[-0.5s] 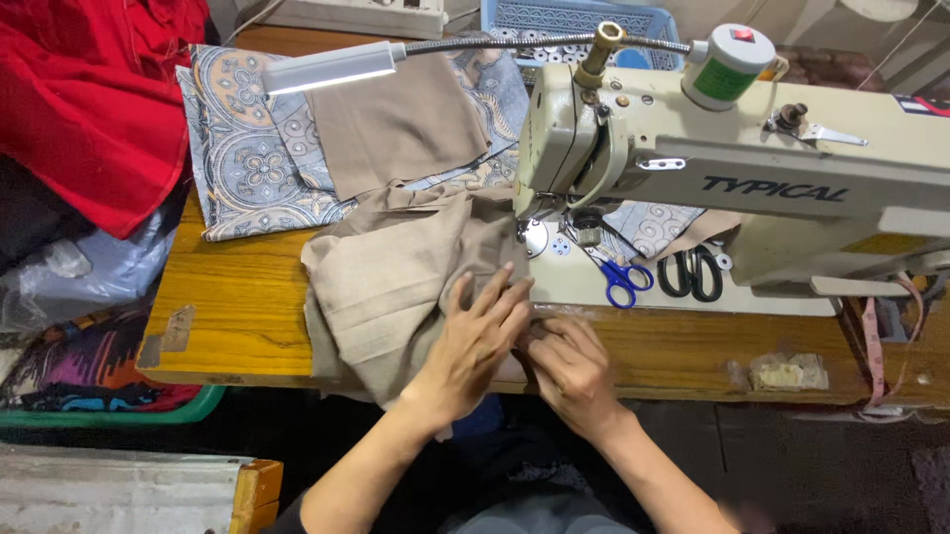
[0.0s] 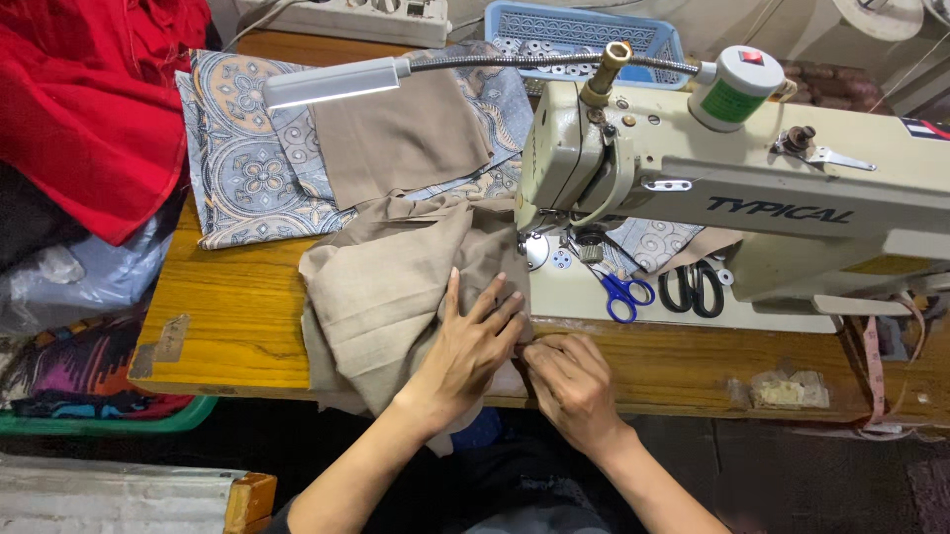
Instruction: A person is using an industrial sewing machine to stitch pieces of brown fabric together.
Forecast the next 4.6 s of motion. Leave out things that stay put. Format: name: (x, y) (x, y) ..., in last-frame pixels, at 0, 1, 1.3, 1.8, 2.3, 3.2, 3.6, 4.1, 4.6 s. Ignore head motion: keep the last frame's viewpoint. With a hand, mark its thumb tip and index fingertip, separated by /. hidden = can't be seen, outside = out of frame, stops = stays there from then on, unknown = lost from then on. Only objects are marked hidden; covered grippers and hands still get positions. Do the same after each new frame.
bunched brown fabric: (411, 300) (410, 296) (409, 296) (409, 292) (409, 290) (407, 288) stops
left hand: (495, 340)/(518, 319) (487, 361)/(519, 325) (494, 346)/(518, 316) (495, 332)/(510, 319) (503, 321)/(515, 313) (511, 312)/(518, 301) (505, 320)/(516, 292) (505, 317)/(514, 280) (509, 308)/(516, 274)
right hand: (534, 351)/(526, 355) (530, 336)/(520, 336) (529, 331)/(519, 333) (526, 321)/(517, 319) (524, 320)/(520, 314) (522, 316)/(521, 306) (525, 312)/(521, 294) (526, 311)/(523, 288) (522, 307)/(522, 279)

